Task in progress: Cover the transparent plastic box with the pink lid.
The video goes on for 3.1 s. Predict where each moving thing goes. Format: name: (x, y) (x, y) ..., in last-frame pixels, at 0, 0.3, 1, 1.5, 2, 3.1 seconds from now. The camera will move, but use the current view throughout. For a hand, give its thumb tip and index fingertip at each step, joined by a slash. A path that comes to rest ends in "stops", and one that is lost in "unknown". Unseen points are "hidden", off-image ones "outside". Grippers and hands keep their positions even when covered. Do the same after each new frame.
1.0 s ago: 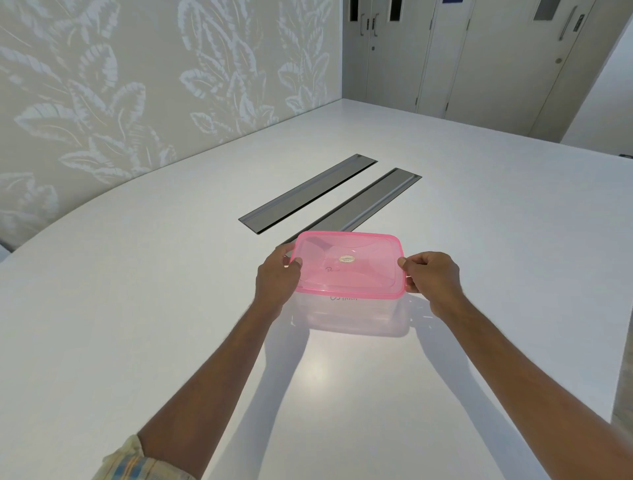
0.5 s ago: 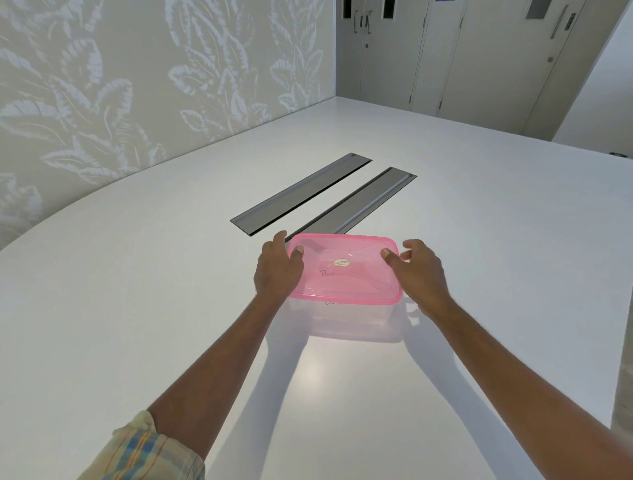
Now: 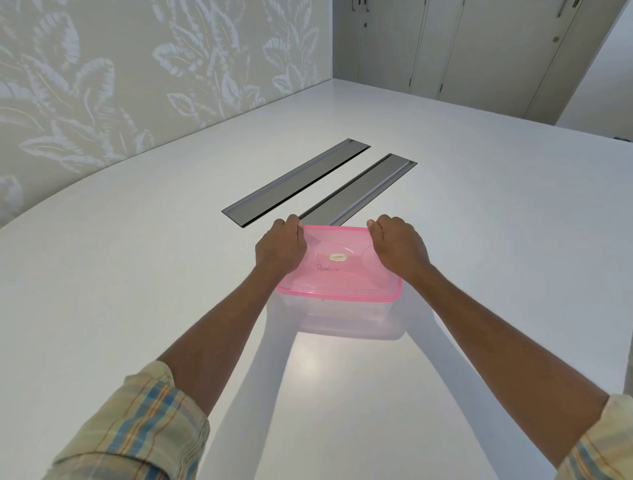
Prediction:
left hand: (297, 224)/(294, 231) (296, 223)/(293, 230) (295, 223)/(292, 229) (295, 224)/(291, 229) (291, 221)/(282, 231) (276, 243)/(271, 266)
right hand: (376, 221)/(382, 238) (378, 215)/(383, 233) (382, 217)/(388, 236) (382, 217)/(385, 235) (380, 219)/(384, 237) (390, 244)/(405, 261)

